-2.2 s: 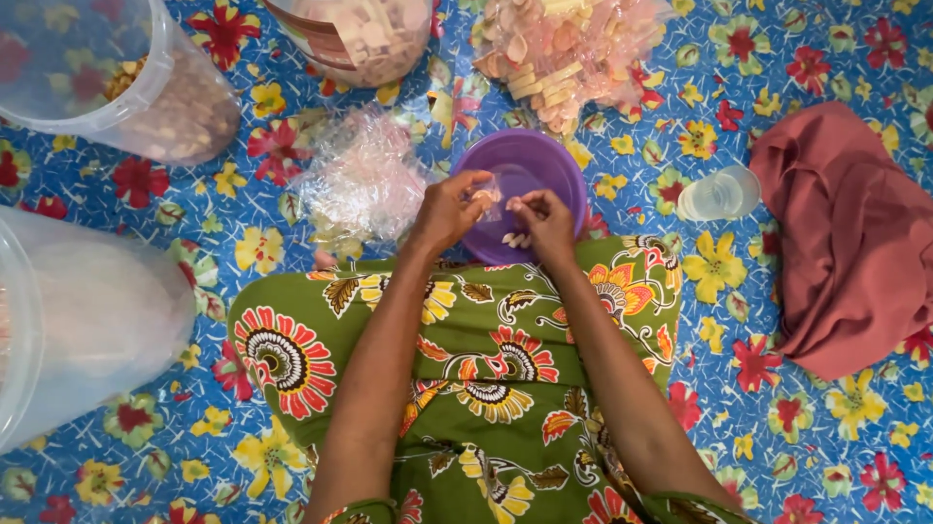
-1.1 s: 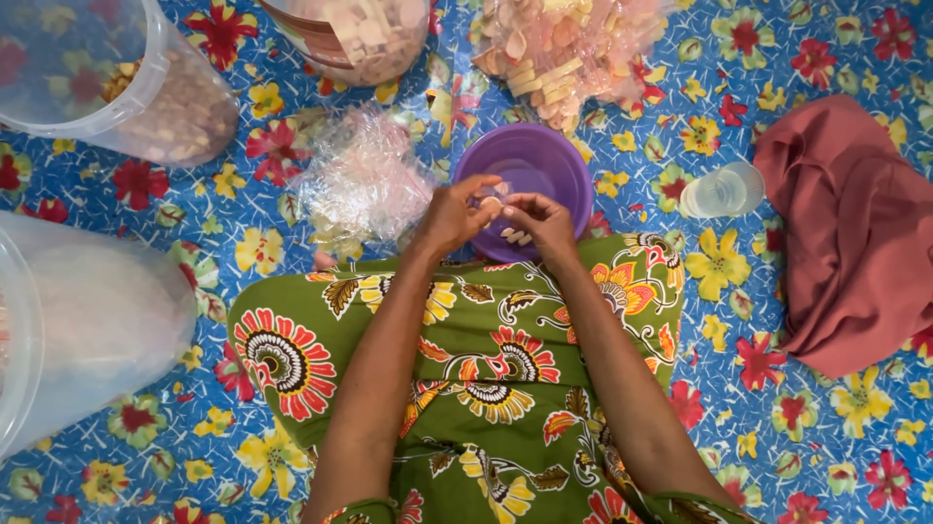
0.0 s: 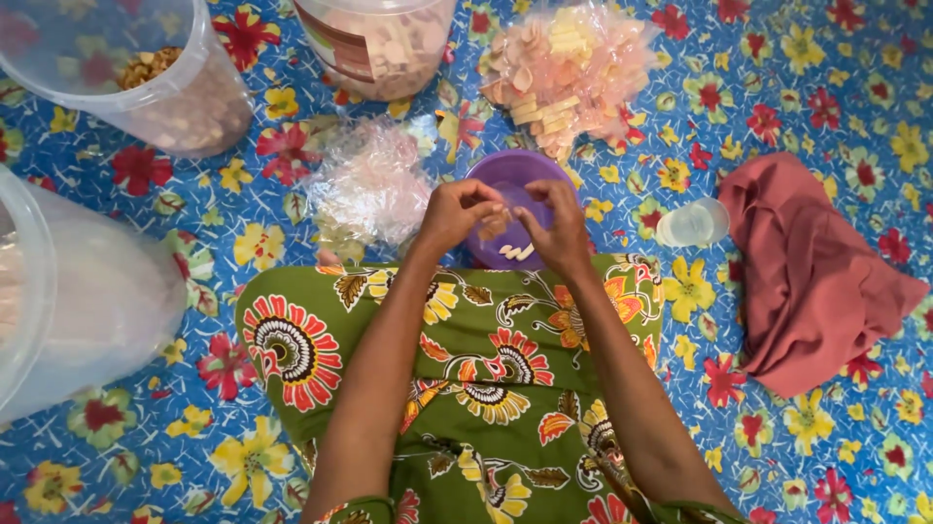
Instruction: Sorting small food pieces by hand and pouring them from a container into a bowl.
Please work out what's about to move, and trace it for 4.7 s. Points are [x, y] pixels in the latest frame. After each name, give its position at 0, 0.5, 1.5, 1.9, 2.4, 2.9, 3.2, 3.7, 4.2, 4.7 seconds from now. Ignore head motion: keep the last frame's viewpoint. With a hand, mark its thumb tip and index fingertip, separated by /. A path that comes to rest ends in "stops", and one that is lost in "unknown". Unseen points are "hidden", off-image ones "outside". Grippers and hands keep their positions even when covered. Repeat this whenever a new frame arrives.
clear plastic tub with brown label: [375, 35] [375, 35] [375, 35] [375, 35] [375, 35] [375, 35] [382, 7] [376, 33] [428, 70] [446, 71]
purple plastic bowl: [519, 211] [519, 211] [519, 211] [519, 211] [520, 208] [509, 210] [502, 211] stops
small clear plastic snack bag: [497, 218] [501, 223] [521, 196] [604, 93] hidden hidden hidden hidden hidden hidden
left hand: [503, 210]/[502, 199] [506, 210]/[506, 202] [477, 162]/[474, 149] [482, 178]/[483, 166] [463, 163]/[463, 150] outside outside [357, 111]/[330, 104] [393, 165]/[359, 153] [387, 152]/[356, 133]
right hand: [516, 210]/[526, 190] [508, 214]/[508, 210] [545, 199]/[545, 195] [636, 70]/[654, 64] [575, 211]/[578, 194] [551, 215]/[568, 193] [543, 220]/[555, 197] [537, 223]/[550, 201] [537, 226]/[547, 204] [543, 230]/[549, 204]

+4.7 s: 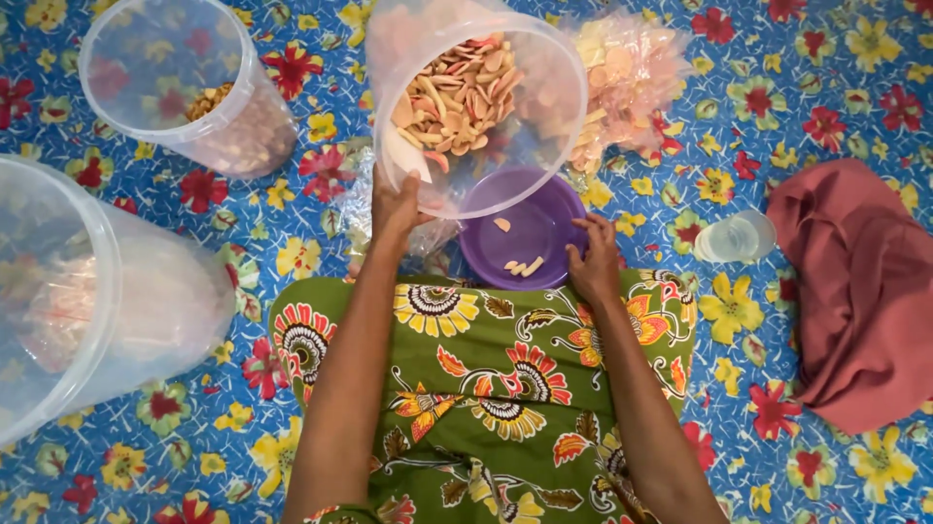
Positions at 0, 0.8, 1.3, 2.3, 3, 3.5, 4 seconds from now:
clear plastic tub with brown label: [469, 95] [483, 100] [486, 97] [470, 94] [472, 85] [444, 90] [469, 84]
left hand: [409, 175]/[382, 158] [441, 215]/[394, 160] [441, 214]/[398, 165] [438, 208]/[389, 166] [438, 203]/[391, 151] [419, 199]/[369, 160] [440, 193]/[388, 151]
right hand: [568, 248]/[573, 222] [572, 233]/[573, 214] [488, 147]/[509, 121] [482, 186]/[499, 148] [473, 194]/[478, 159] [494, 231]/[498, 205] [449, 201]/[455, 165]

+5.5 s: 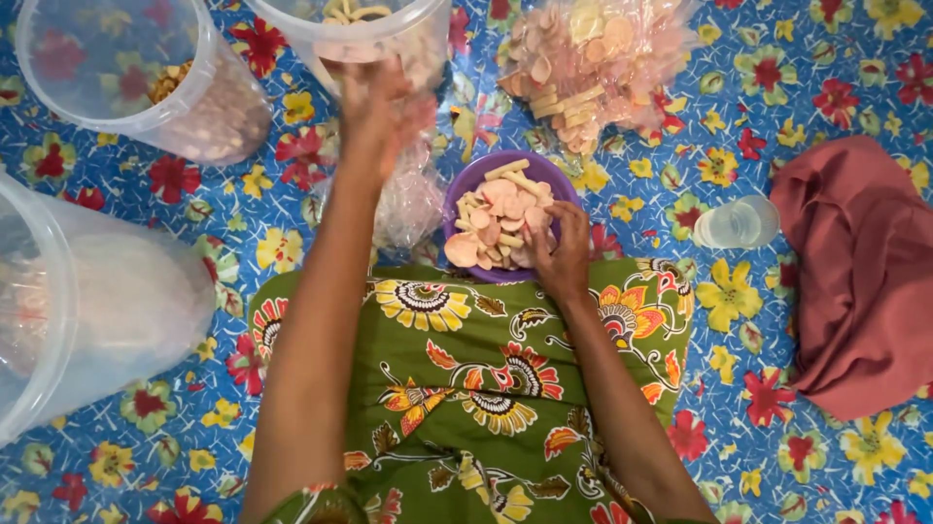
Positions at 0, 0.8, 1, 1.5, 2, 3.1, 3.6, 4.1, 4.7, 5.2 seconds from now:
clear plastic tub with brown label: [364, 26] [354, 54] stops
small clear plastic snack bag: hidden hidden [416, 194] [427, 200] [492, 264] [512, 255] stops
left hand: [390, 59]/[358, 50] [435, 214]/[438, 191] [435, 238]/[424, 196] [428, 198]/[432, 193] [489, 273]/[493, 240] [524, 249]/[515, 236] [519, 251]/[516, 243] [513, 247]/[516, 243] [513, 249]/[514, 237] [514, 249]/[511, 244]
right hand: [539, 224]/[546, 211] [538, 238]/[547, 219] [542, 239]/[548, 222] [543, 244]/[551, 229] [532, 256]/[523, 256] [512, 252]/[512, 247] [515, 256]/[514, 252] [511, 256]/[513, 253] [510, 253]/[515, 240] [519, 248]/[518, 242]

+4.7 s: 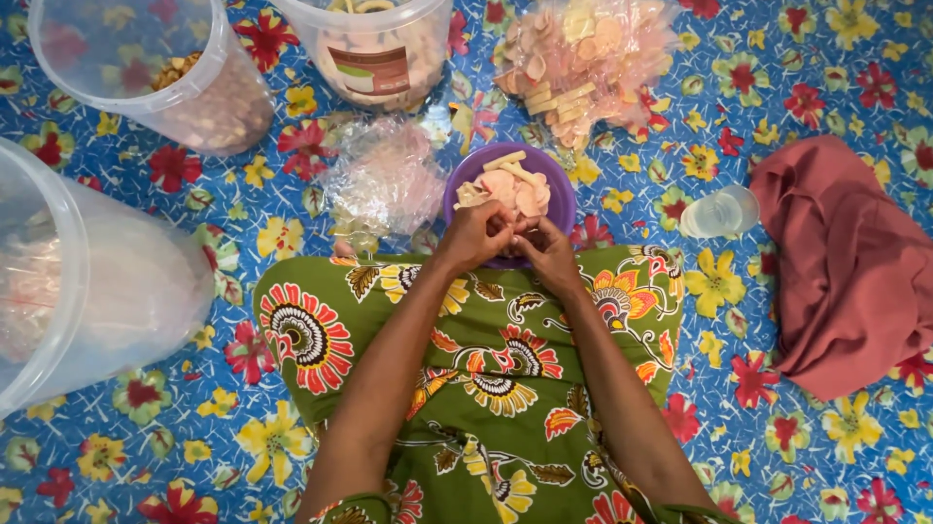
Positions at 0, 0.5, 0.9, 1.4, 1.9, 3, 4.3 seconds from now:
small clear plastic snack bag: [513, 240] [514, 241] [517, 238] [516, 236] [512, 231] [514, 226] [519, 219]
left hand: [513, 233]/[513, 222] [514, 233]/[510, 229] [516, 232]/[511, 229] [517, 225]/[506, 226] [495, 199]/[495, 187] [499, 211]/[498, 193] [501, 213]/[504, 195]
right hand: [510, 237]/[514, 225] [519, 231]/[517, 227] [523, 227]/[524, 225] [523, 232]/[519, 228] [530, 229]/[527, 221] [539, 226]/[539, 210] [541, 210]/[544, 204]

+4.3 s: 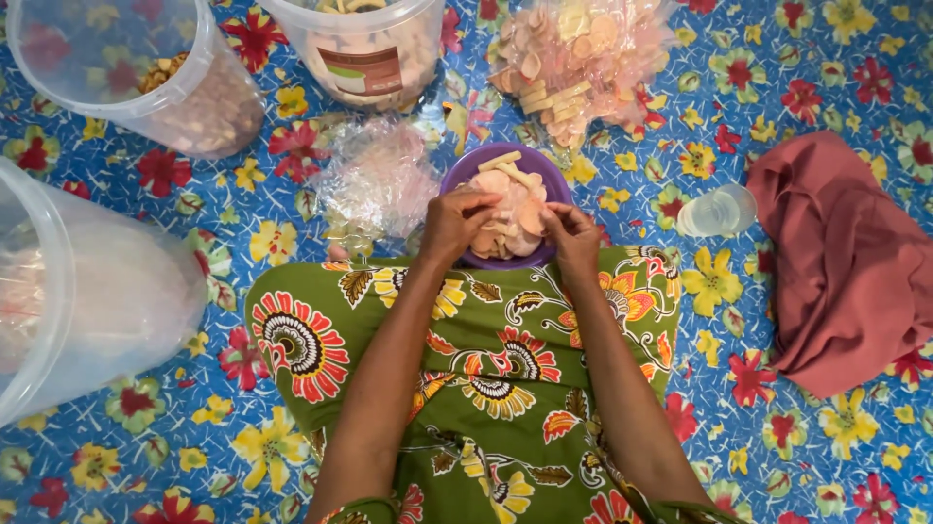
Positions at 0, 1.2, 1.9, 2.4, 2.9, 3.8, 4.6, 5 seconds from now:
small clear plastic snack bag: [516, 221] [516, 222] [482, 200] [510, 216] [509, 224] [507, 222] [480, 202] [480, 199]
left hand: [498, 216]/[501, 197] [498, 226]/[503, 193] [484, 202]/[476, 170] [491, 213]/[489, 182] [501, 232]/[505, 200] [507, 238]/[516, 198] [473, 195]/[472, 166] [469, 196]/[470, 167]
right hand: [539, 212]/[542, 206] [529, 231]/[547, 199] [499, 213]/[499, 189] [527, 227]/[542, 207] [528, 224]/[539, 211] [524, 227]/[532, 210] [514, 217]/[515, 205] [500, 208]/[504, 194]

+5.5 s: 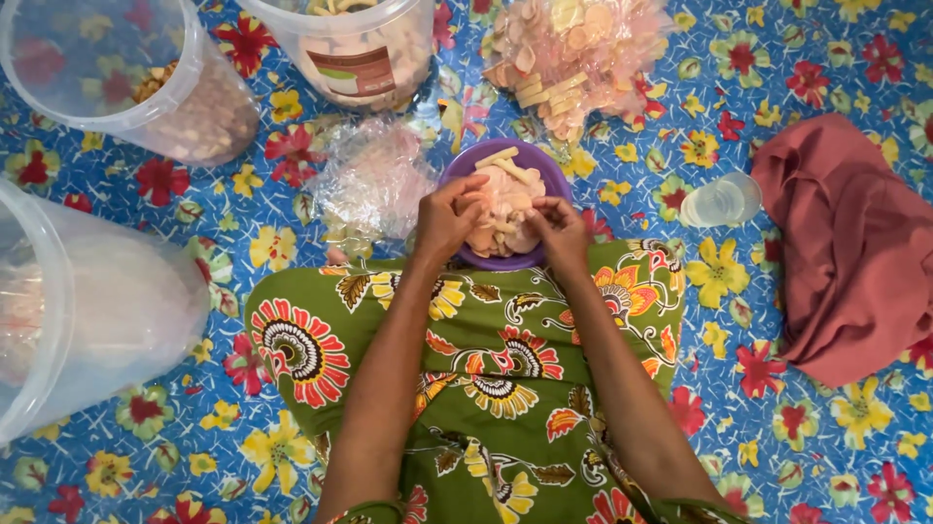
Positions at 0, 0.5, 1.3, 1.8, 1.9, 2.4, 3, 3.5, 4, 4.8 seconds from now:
small clear plastic snack bag: [503, 215] [502, 214] [507, 218] [509, 216] [510, 217] [503, 232] [504, 225] [502, 223] [510, 215] [628, 89]
left hand: [481, 207]/[487, 176] [484, 213]/[492, 180] [507, 223]/[508, 173] [494, 211]/[497, 184] [501, 220]/[496, 197] [504, 228]/[499, 209] [503, 213]/[504, 200] [499, 205]/[499, 205] [490, 184]/[497, 185] [457, 166]/[460, 151]
right hand: [530, 213]/[536, 202] [526, 217]/[531, 206] [527, 213]/[532, 206] [533, 211]/[538, 205] [531, 211]/[537, 206] [513, 229]/[517, 224] [516, 222]/[520, 206] [512, 226]/[513, 221] [522, 220]/[523, 225] [616, 122]/[619, 110]

